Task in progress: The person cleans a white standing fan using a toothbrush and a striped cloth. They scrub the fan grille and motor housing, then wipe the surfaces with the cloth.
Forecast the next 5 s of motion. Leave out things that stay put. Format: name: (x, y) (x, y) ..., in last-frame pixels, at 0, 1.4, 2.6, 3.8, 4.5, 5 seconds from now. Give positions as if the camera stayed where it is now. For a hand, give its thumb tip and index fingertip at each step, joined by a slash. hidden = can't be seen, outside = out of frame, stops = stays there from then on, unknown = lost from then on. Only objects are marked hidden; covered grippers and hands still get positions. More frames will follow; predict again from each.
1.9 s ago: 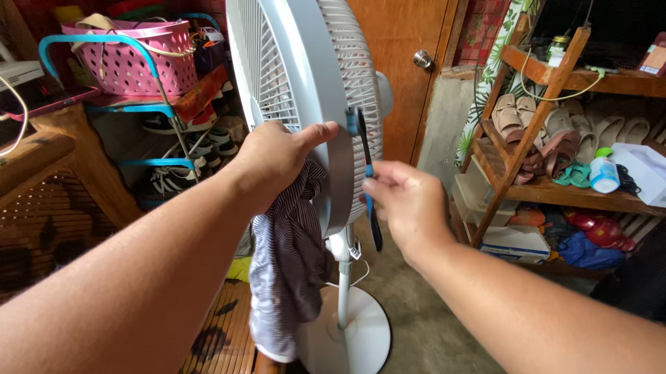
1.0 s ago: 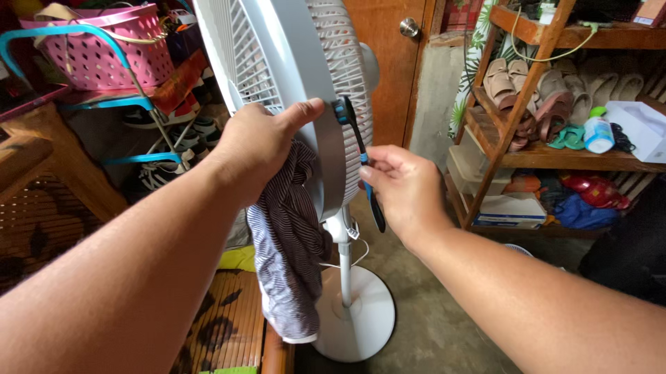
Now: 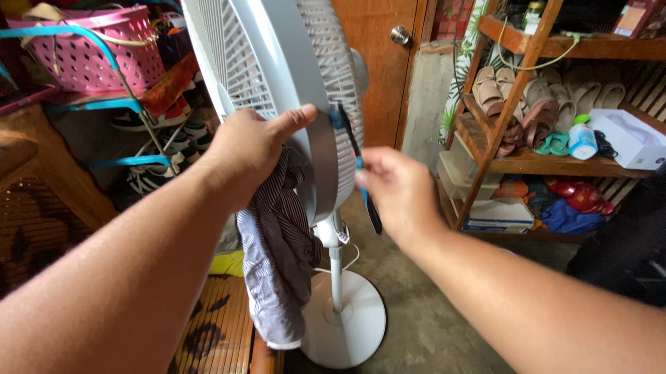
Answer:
blue and black toothbrush: (360, 166) (381, 186) (400, 111) (369, 114) (368, 142) (358, 123)
striped cloth: (277, 247) (278, 251) (293, 233) (331, 208) (343, 210) (323, 217)
left hand: (310, 110)/(287, 150) (306, 116)/(284, 147) (287, 95)/(238, 104) (279, 89)/(256, 110) (318, 93)/(257, 103) (296, 90)/(241, 115)
right hand: (361, 186)/(357, 170) (386, 199)/(380, 182) (398, 119)/(391, 111) (370, 118)/(360, 112) (363, 131)/(349, 128) (369, 131)/(351, 123)

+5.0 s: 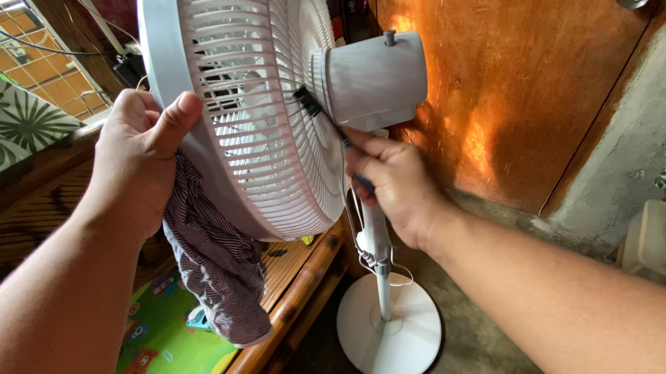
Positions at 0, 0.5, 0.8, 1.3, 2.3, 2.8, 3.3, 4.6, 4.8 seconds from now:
blue and black toothbrush: (347, 146) (367, 146) (371, 153) (351, 181) (355, 183) (357, 179) (349, 185) (348, 197) (349, 193)
striped cloth: (216, 255) (216, 252) (217, 252) (217, 254) (204, 266) (205, 263) (215, 262) stops
right hand: (355, 161)/(341, 144) (363, 166)/(352, 147) (361, 170)/(349, 158) (351, 168)/(338, 163) (361, 182)/(340, 160) (351, 176)/(336, 167) (348, 168)/(339, 172) (347, 199)/(331, 178) (359, 202)/(344, 178)

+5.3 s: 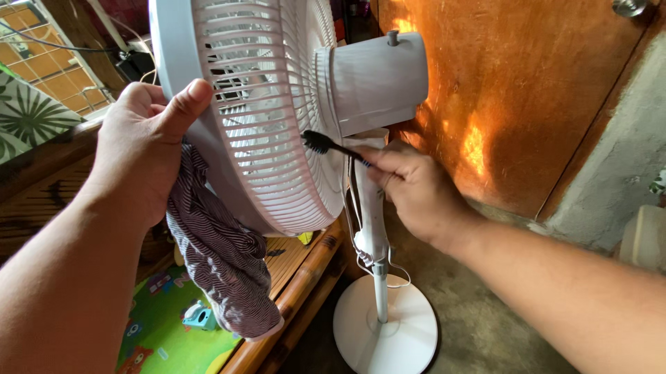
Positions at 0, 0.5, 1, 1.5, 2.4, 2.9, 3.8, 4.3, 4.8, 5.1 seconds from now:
blue and black toothbrush: (367, 163) (369, 163) (371, 161) (385, 170) (371, 153) (355, 170) (368, 125) (349, 134) (363, 161) (362, 163)
right hand: (375, 171)/(358, 149) (376, 166)/(357, 146) (373, 178)/(358, 160) (384, 183)/(369, 164) (375, 178)/(360, 161) (354, 172)/(341, 151) (368, 142)/(354, 136) (355, 151)/(339, 127) (359, 166)/(348, 134) (357, 175)/(346, 145)

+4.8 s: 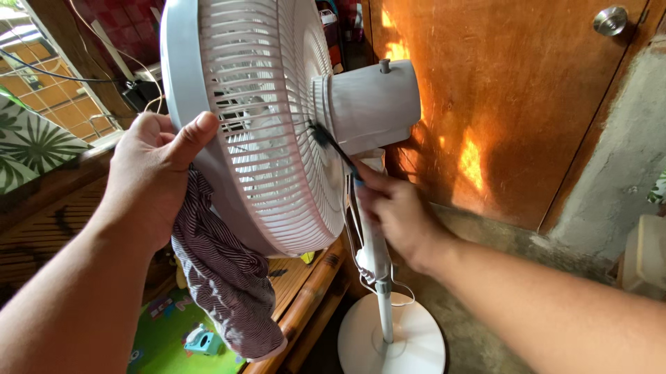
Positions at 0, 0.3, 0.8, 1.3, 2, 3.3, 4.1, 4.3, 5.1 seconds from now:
blue and black toothbrush: (358, 181) (357, 182) (359, 222) (363, 236) (360, 231) (305, 291) (378, 283) (388, 250) (400, 159)
striped cloth: (225, 272) (226, 271) (226, 270) (227, 271) (228, 273) outside outside (312, 373) (389, 249)
left hand: (214, 116)/(190, 132) (212, 115)/(190, 131) (213, 119)/(189, 133) (214, 121)/(190, 135) (218, 122)/(194, 136) (254, 290)/(247, 267) (311, 316)/(306, 297) (318, 270)/(319, 270) (237, 222)/(224, 236)
right hand: (355, 186)/(343, 155) (353, 194)/(342, 165) (374, 240)/(361, 211) (369, 239)/(354, 219) (370, 237)/(353, 211) (263, 296)/(269, 294) (325, 288)/(333, 281) (337, 252)/(344, 248) (360, 171)/(369, 177)

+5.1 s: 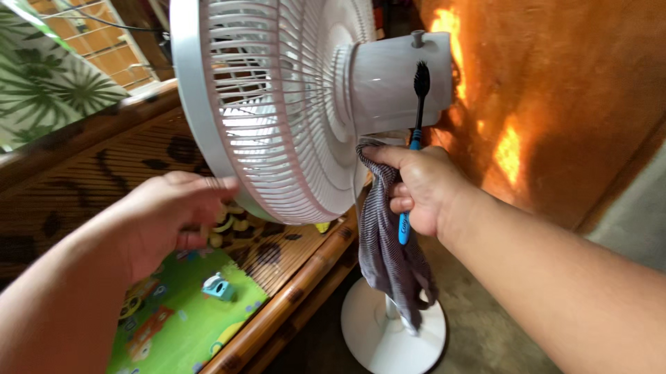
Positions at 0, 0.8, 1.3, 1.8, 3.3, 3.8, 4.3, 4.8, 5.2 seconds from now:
blue and black toothbrush: (415, 145) (349, 130) (349, 122) (342, 121) (339, 113) (346, 114) (365, 81) (343, 73) (351, 66)
striped cloth: (389, 237) (323, 232) (311, 229) (313, 229) (306, 216) (310, 214) (320, 208) (327, 188) (328, 191)
left hand: (243, 190)/(234, 201) (248, 121)/(206, 76) (242, 122)/(203, 77) stops
right hand: (371, 154)/(380, 161) (310, 131)/(320, 139) (314, 131)/(321, 139) (310, 123)/(315, 132) (306, 103)/(306, 112) (306, 97)/(311, 108) (313, 90)/(317, 93) (294, 90)/(303, 86) (292, 87)/(318, 65)

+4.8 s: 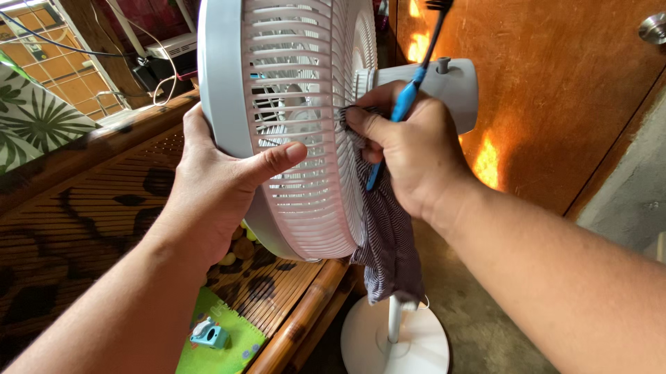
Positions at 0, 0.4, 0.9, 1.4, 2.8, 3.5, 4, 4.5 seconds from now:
blue and black toothbrush: (408, 93) (415, 86) (422, 118) (403, 126) (443, 171) (425, 221) (429, 189) (402, 172)
striped cloth: (387, 220) (387, 223) (386, 219) (380, 242) (390, 252) (368, 356) outside (259, 293)
left hand: (300, 147)/(227, 102) (299, 145)/(226, 100) (300, 145)/(227, 100) (299, 143)/(228, 98) (306, 162)/(208, 100) (336, 277)/(324, 264) (265, 216)/(222, 201) (286, 195)/(252, 143)
right hand: (350, 111)/(356, 108) (348, 108)/(372, 85) (365, 133)/(374, 124) (358, 141)/(361, 138) (392, 171)/(401, 171) (380, 253)/(380, 242) (409, 186)/(419, 199) (365, 169)/(388, 177)

